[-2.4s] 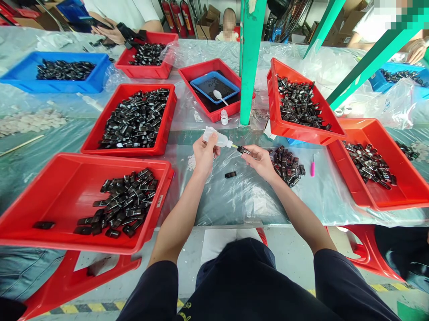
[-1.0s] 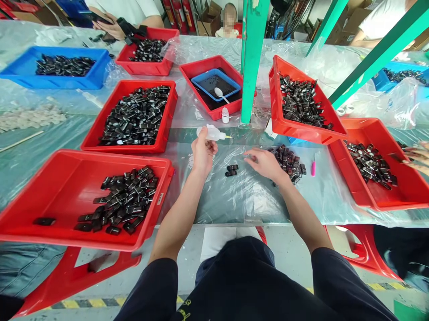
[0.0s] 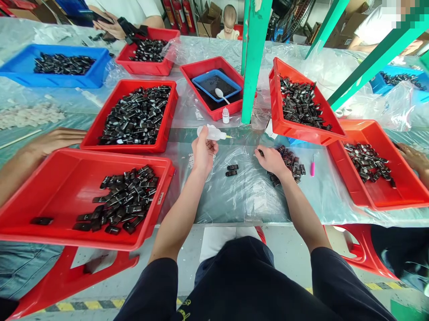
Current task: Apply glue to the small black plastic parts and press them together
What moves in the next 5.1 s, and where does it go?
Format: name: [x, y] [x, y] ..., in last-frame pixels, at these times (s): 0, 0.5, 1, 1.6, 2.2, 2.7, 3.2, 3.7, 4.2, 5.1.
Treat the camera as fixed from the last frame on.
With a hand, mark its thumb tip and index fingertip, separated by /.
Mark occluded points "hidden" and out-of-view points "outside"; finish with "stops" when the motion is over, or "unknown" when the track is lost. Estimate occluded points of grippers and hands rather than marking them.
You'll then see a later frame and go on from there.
white glue squeeze bottle: [212, 133] [212, 133] [213, 133] [219, 136] stops
small black plastic part: [261, 152] [262, 152] [259, 149] [247, 150] stops
left hand: [205, 121]/[212, 137] [205, 121]/[213, 136] [207, 122]/[213, 136] [217, 126]/[220, 140] [218, 127]/[220, 140] [222, 130]/[223, 141] stops
right hand: [256, 151]/[255, 156] [253, 148]/[259, 160] [256, 143]/[256, 148] [245, 152]/[244, 150] [246, 151]/[245, 150] [245, 152]/[242, 150] [246, 152]/[241, 150] [246, 153]/[242, 149] [245, 153]/[241, 149] [249, 147]/[239, 148]

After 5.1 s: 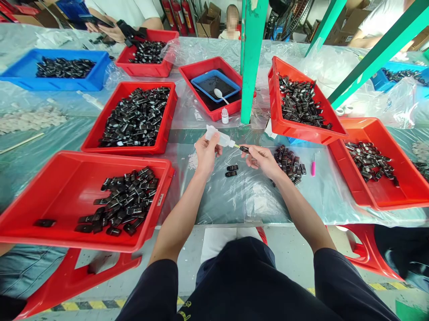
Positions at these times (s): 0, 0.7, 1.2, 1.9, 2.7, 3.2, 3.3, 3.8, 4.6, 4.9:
white glue squeeze bottle: [220, 137] [221, 137] [220, 137] [220, 137] [217, 136] [211, 134] stops
small black plastic part: [245, 150] [247, 149] [247, 149] [246, 150] [247, 149] [235, 168] stops
small black plastic part: hidden hidden hidden hidden hidden hidden hidden [280, 148] [264, 148] [264, 151]
left hand: [218, 131]/[219, 140] [219, 130]/[221, 141] [220, 130]/[221, 140] [220, 132]/[219, 141] [214, 127]/[217, 141] [205, 123]/[213, 139] [205, 124]/[213, 139] [204, 123]/[212, 139] [207, 124]/[213, 140] [209, 125]/[215, 140]
right hand: [248, 148]/[238, 148] [244, 152]/[241, 145] [244, 152]/[240, 146] [243, 153]/[241, 147] [244, 152]/[242, 145] [232, 172]/[230, 169] [233, 171]/[231, 165] [284, 151]/[274, 145] [260, 148]/[259, 148] [259, 151]/[259, 156]

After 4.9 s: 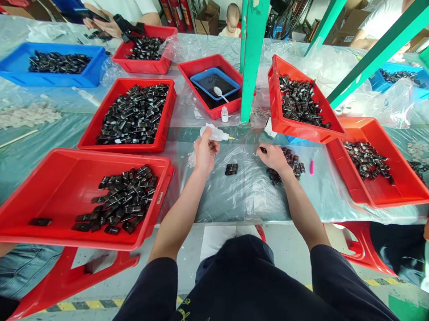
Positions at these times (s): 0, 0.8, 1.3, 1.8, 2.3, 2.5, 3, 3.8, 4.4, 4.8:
white glue squeeze bottle: [214, 133] [214, 133] [215, 133] [215, 133] [219, 135] [221, 136] stops
small black plastic part: [263, 150] [265, 149] [266, 149] [258, 148] [247, 149] stops
left hand: [209, 123]/[215, 138] [210, 124]/[216, 139] [210, 123]/[216, 139] [211, 124]/[216, 139] [217, 127]/[219, 140] [220, 128]/[221, 141] [223, 128]/[222, 141] [225, 130]/[224, 141] stops

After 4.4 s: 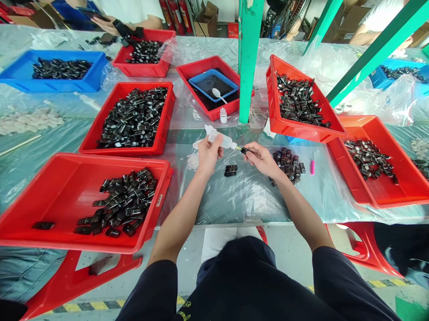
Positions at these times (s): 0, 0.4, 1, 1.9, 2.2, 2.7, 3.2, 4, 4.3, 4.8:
left hand: [223, 133]/[221, 143] [224, 134]/[223, 143] [223, 134]/[222, 143] [219, 132]/[220, 140] [218, 131]/[221, 140] [218, 130]/[220, 141] [219, 132]/[220, 141] [220, 132]/[220, 141] [219, 132]/[220, 141] [208, 125]/[214, 140]

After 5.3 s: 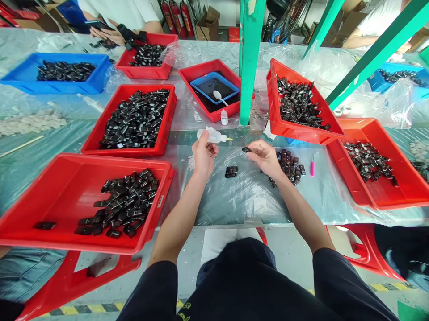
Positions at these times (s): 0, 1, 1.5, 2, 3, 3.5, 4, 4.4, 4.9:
small black plastic part: [247, 150] [227, 163] stops
small black plastic part: hidden [267, 164] [256, 158] [253, 158] hidden hidden [254, 152] [257, 154] [262, 150]
right hand: [245, 154]/[247, 150] [260, 170]/[262, 167] [251, 160]/[253, 158] [250, 161]/[251, 161] [247, 161]/[237, 161] [246, 162]/[237, 163] [253, 154]/[249, 151] [252, 154]/[252, 158] [256, 144]/[257, 154]

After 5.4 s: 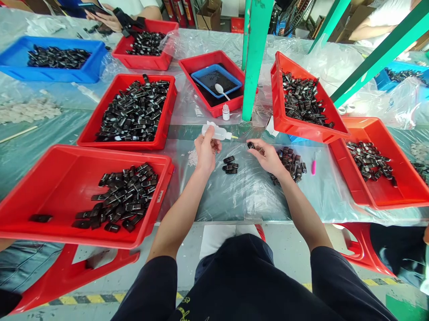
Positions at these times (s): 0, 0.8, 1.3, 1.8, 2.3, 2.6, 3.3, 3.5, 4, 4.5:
left hand: [213, 122]/[217, 138] [220, 126]/[222, 139] [224, 129]/[223, 139] [224, 127]/[224, 140] [226, 129]/[225, 139] [226, 129]/[224, 140] [225, 131]/[223, 140] [225, 131]/[224, 140] [223, 129]/[223, 138] [223, 128]/[224, 138]

